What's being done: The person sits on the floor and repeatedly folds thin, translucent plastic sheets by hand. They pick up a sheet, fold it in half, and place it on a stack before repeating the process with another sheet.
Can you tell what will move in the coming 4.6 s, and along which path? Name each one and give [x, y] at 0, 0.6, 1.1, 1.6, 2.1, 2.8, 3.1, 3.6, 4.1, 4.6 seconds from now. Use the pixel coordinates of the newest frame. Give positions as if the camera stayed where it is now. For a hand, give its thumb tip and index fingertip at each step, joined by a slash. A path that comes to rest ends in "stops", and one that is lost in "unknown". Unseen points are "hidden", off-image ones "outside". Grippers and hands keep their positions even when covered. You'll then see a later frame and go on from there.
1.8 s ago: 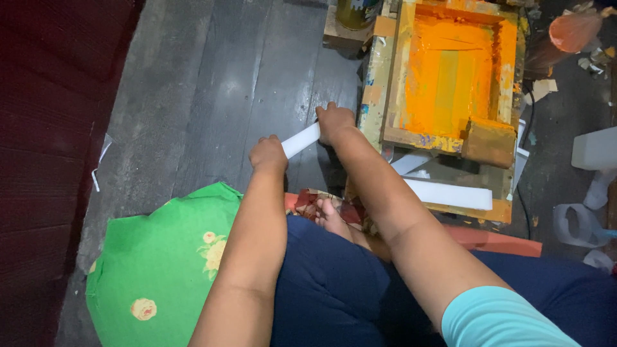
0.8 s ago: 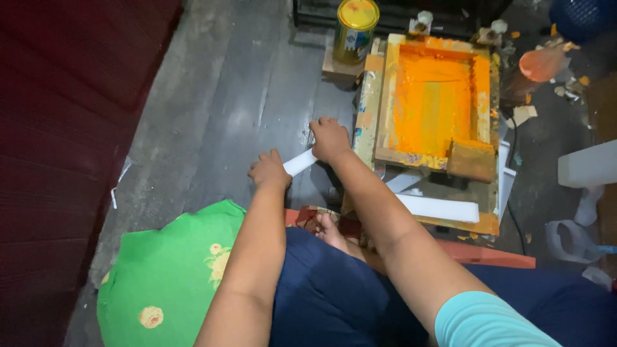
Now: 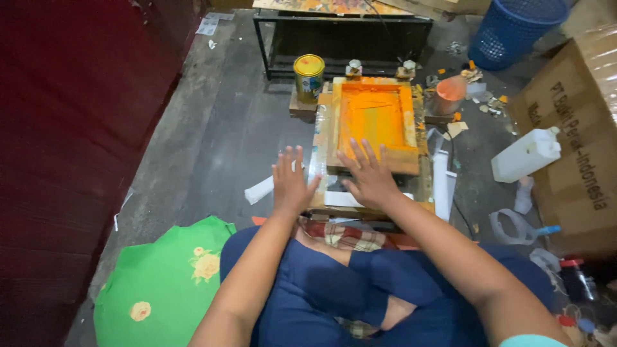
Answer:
left hand: [320, 176]/[299, 148] [351, 207]/[345, 171] [347, 217]/[346, 188] [341, 211]/[341, 193] [340, 211]/[339, 191] [333, 208]/[330, 190] stops
right hand: [344, 182]/[338, 153] [385, 214]/[378, 184] [389, 211]/[381, 184] [383, 213]/[375, 190] [384, 212]/[376, 192] [390, 212]/[385, 193] stops

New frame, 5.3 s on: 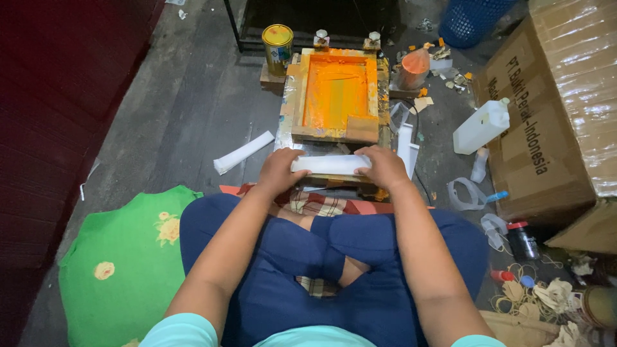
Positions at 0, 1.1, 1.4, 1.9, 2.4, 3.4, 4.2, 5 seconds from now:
translucent plastic sheet: hidden [333, 142] [334, 140] [334, 137] [344, 130] [346, 142] [346, 148] [360, 157]
left hand: [307, 172]/[304, 154] [294, 141]/[293, 134] [294, 138]/[291, 131] [291, 134]/[289, 128] [299, 128]/[295, 120] [301, 140]/[301, 140] [300, 150]/[299, 150] [316, 159]/[314, 157]
right hand: [360, 170]/[357, 154] [364, 152]/[362, 132] [365, 150]/[366, 130] [363, 144]/[370, 125] [372, 132]/[381, 114] [352, 139]/[349, 130] [334, 150]/[330, 146] [325, 153]/[319, 146]

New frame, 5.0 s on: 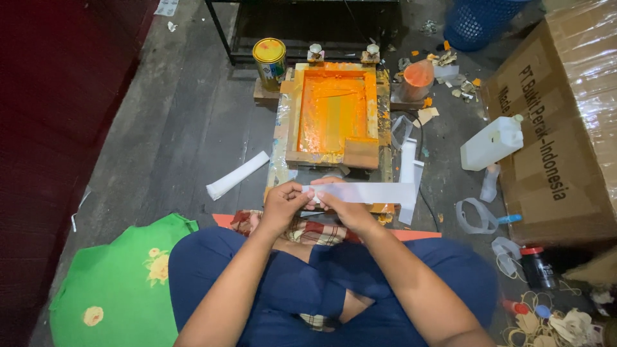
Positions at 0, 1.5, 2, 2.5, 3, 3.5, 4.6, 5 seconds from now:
translucent plastic sheet: [359, 193] [323, 172] [318, 172] [306, 178] [293, 184] [298, 181] [327, 163] [328, 162]
left hand: [312, 194]/[309, 192] [268, 168]/[271, 168] [264, 168]/[272, 162] [315, 179]/[320, 162] [321, 186]/[328, 173] [314, 181]/[320, 172] [283, 161]/[281, 153] [283, 162]/[280, 154]
right hand: [319, 193]/[314, 183] [358, 171]/[354, 159] [366, 168]/[358, 161] [353, 178]/[351, 166] [339, 191]/[339, 180] [342, 187]/[343, 179] [374, 164]/[376, 160] [373, 163]/[377, 159]

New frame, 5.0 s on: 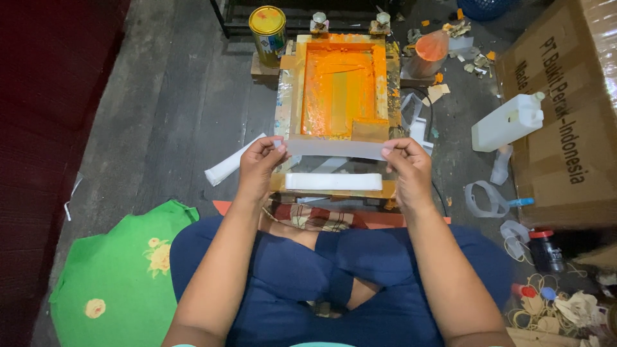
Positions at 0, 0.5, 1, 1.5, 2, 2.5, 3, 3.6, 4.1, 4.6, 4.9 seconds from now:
translucent plastic sheet: [334, 147] [334, 145] [337, 144] [340, 144] [341, 147] [342, 148] [350, 152] [376, 169] [391, 177] stops
left hand: [284, 148]/[281, 139] [282, 148]/[280, 142] [280, 149]/[278, 146] [276, 152]/[281, 138] [288, 151]/[282, 140] [292, 154]/[285, 139] [297, 156]/[292, 142] [318, 177]/[318, 156] [325, 190]/[329, 166] stops
right hand: [383, 149]/[386, 145] [385, 151]/[385, 144] [395, 150]/[387, 145] [385, 149]/[399, 128] [385, 150]/[394, 138] [393, 145]/[397, 141] [388, 151]/[381, 138] [357, 168]/[351, 153] [344, 174]/[339, 160] stops

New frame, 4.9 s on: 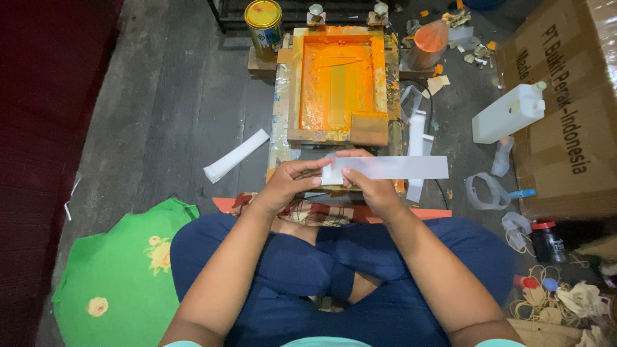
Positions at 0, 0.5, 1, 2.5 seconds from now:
translucent plastic sheet: [388, 168] [368, 162] [341, 154] [322, 146]
left hand: [323, 184]/[326, 162] [309, 160]/[307, 148] [287, 145]/[283, 136] [287, 147]/[283, 127]
right hand: [344, 168]/[339, 153] [354, 161]/[349, 147] [360, 155]/[358, 142] [378, 145]/[372, 135]

